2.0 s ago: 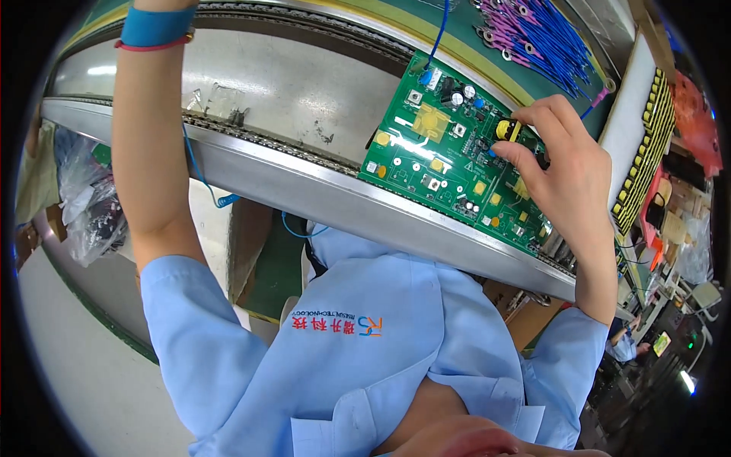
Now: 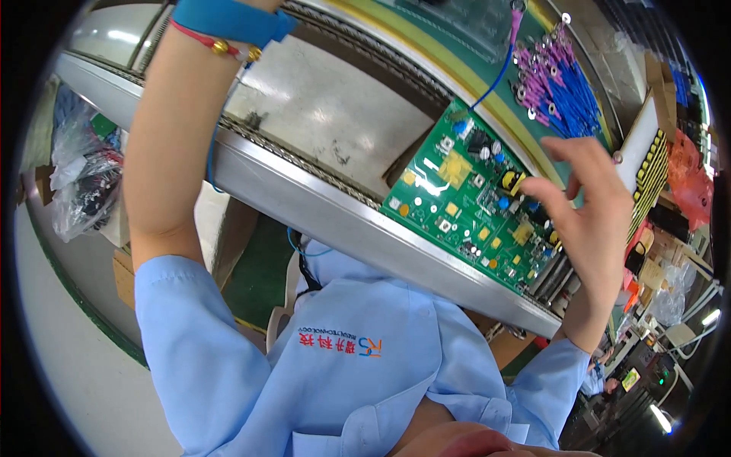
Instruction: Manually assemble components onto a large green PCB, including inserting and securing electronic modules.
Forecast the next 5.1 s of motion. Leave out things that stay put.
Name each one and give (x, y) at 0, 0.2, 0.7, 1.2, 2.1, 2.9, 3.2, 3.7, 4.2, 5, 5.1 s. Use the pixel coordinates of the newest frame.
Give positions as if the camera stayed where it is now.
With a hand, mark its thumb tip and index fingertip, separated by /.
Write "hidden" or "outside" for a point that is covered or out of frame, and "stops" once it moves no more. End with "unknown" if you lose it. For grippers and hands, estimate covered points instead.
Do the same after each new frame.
black cube relay: hidden hidden outside outside (457, 231) (466, 240) stops
black cube relay: hidden hidden hidden hidden hidden (523, 223) (509, 226) (453, 228) (453, 237) (467, 243) (467, 243)
black cube relay: hidden hidden outside (516, 85) (581, 275) (503, 270) stops
black cube relay: hidden hidden hidden hidden (590, 284) (504, 290) (508, 287) (544, 300) (538, 290) (523, 279) (521, 281)
right hand: (527, 178)/(547, 147) (521, 72)/(524, 38) (442, 5)/outside outside (581, 295)/(584, 244) (500, 280)/(515, 252) (499, 281)/(514, 253) (507, 320)/(536, 278) (522, 309)/(538, 270) (513, 291)/(533, 268) (513, 292)/(531, 271)

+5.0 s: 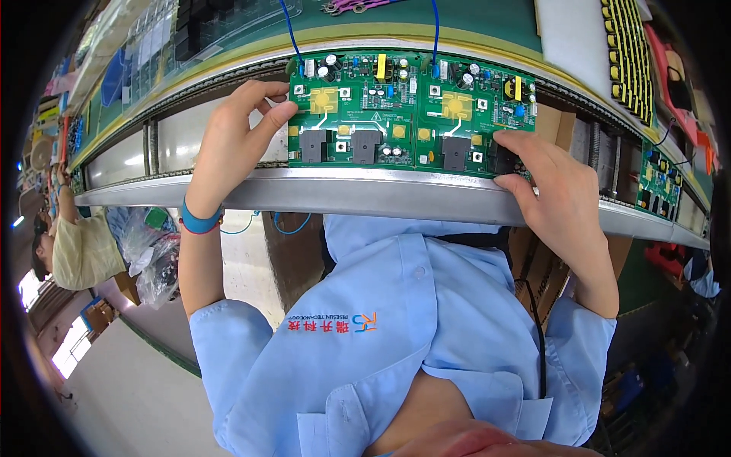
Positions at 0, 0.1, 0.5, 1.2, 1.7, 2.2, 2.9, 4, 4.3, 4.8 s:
large green circuit board: (413, 112) (412, 112) (423, 113) (576, 139) (621, 159) (651, 175) (659, 185) stops
small yellow-handled tool: hidden hidden hidden (486, 119) (486, 119) (486, 119) hidden (463, 114) (472, 122) (482, 122)
left hand: (292, 108)/(284, 91) (292, 108)/(283, 92) (297, 104)/(295, 91) (435, 114)/(452, 99) (390, 121)/(403, 105) (389, 129)/(398, 113) (381, 114)/(378, 107) (398, 112)/(403, 104) (393, 113)/(402, 107) (419, 85)/(415, 95)
right hand: (508, 179)/(503, 138) (507, 181)/(503, 142) (500, 186)/(499, 138) (497, 154)/(497, 148) (572, 158)/(571, 159) (625, 163)/(624, 166) (477, 135)/(485, 128) (477, 117)/(476, 110) (483, 121)/(484, 113) (499, 119)/(494, 111)

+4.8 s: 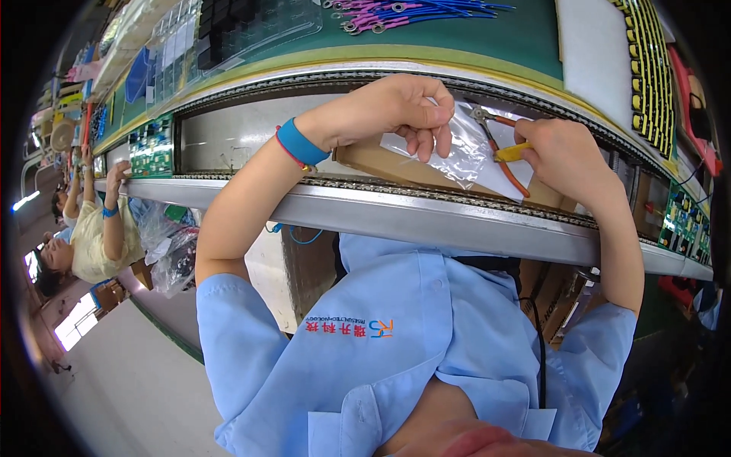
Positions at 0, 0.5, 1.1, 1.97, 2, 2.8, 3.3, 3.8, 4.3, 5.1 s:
large green circuit board: (151, 149) (151, 149) (151, 149) (200, 138) (205, 139) (406, 137) stops
black cube relay: hidden hidden hidden hidden hidden (252, 1) (473, 73) (447, 188) (444, 187) (445, 179)
black cube relay: hidden hidden hidden hidden hidden hidden (515, 74) hidden hidden (518, 201)
black cube relay: hidden hidden hidden hidden hidden (222, 19) (224, 37) (227, 63) (346, 155) (360, 169)
black cube relay: hidden hidden hidden hidden hidden hidden hidden (212, 74) (319, 166) hidden
small yellow-handled tool: (513, 152) (515, 158) (535, 164) (514, 175) (514, 175) hidden hidden hidden hidden hidden
left hand: (451, 113)/(446, 122) (448, 101)/(447, 112) (377, 113)/(387, 98) (141, 166)/(146, 161) (143, 167)/(149, 161) (226, 39)/(214, 6) (219, 28)/outside (220, 47)/(232, 6) (339, 181)/(363, 125) (347, 190)/(369, 153)
right hand: (530, 149)/(526, 141) (531, 159)/(529, 147) (562, 162)/(554, 145) (396, 43)/(386, 25) (371, 34)/(359, 16) (262, 7)/outside (466, 107)/(443, 51) (460, 206)/(431, 149) (464, 206)/(436, 157) (506, 227)/(501, 177)

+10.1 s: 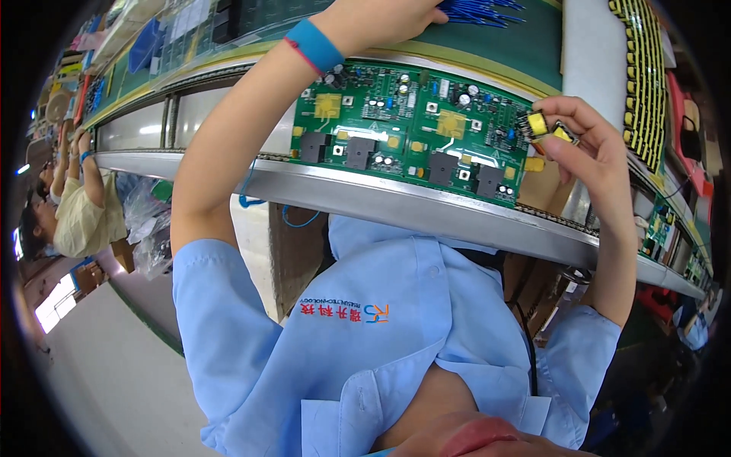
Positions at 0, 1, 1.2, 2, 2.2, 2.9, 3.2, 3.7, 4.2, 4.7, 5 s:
yellow and black transformer: (533, 125) (513, 113) stops
yellow and black transformer: (563, 135) (536, 116) (550, 111) (548, 113) (548, 112) (545, 110) (546, 111) (552, 109) (542, 102) (447, 70) (383, 81)
blue wires with pink ring terminals: (452, 11) (459, 24) (458, 57) (438, 86) (436, 88) (436, 88) (436, 87) (435, 68) (414, 64) (332, 19) (333, 8)
left hand: (443, 14)/(446, 3) (454, 25)/(456, 20) (445, 54)/(445, 55) (441, 75)/(431, 69) (438, 74)/(428, 67) (446, 74)/(434, 66) (437, 65)/(429, 57) (414, 66)/(425, 63) (418, 68)/(424, 72) (349, 25)/(360, 15) (327, 13)/(333, 6)
right hand: (546, 141)/(535, 109) (529, 129)/(527, 101) (535, 124)/(534, 93) (532, 124)/(530, 99) (532, 122)/(527, 99) (531, 119)/(527, 101) (538, 123)/(531, 103) (533, 119)/(529, 100) (533, 123)/(524, 95) (462, 93)/(437, 65) (408, 94)/(383, 63)

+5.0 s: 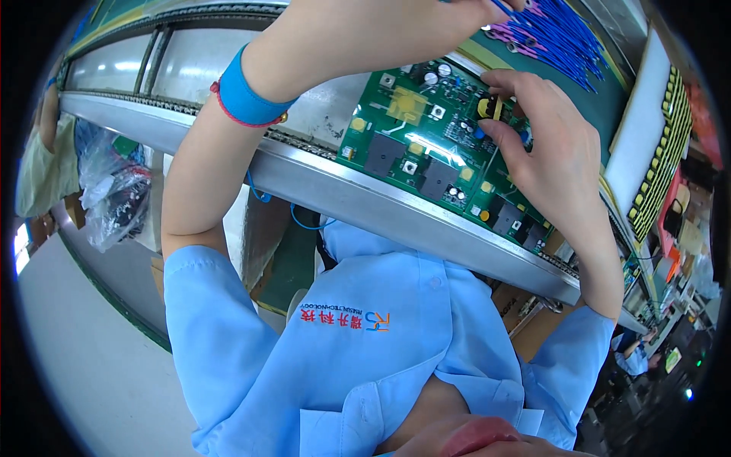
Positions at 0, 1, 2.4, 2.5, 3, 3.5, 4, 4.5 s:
blue wires with pink ring terminals: (500, 7) (444, 5) outside (538, 14) (638, 67) (643, 142) (641, 200) (633, 240)
yellow-handled crimping pliers: hidden hidden hidden hidden (658, 175) (638, 187) (633, 205) (634, 225)
left hand: (488, 7)/(500, 4) (470, 24)/(479, 19) (571, 38)/(567, 33) (603, 64)/(590, 50) unknown

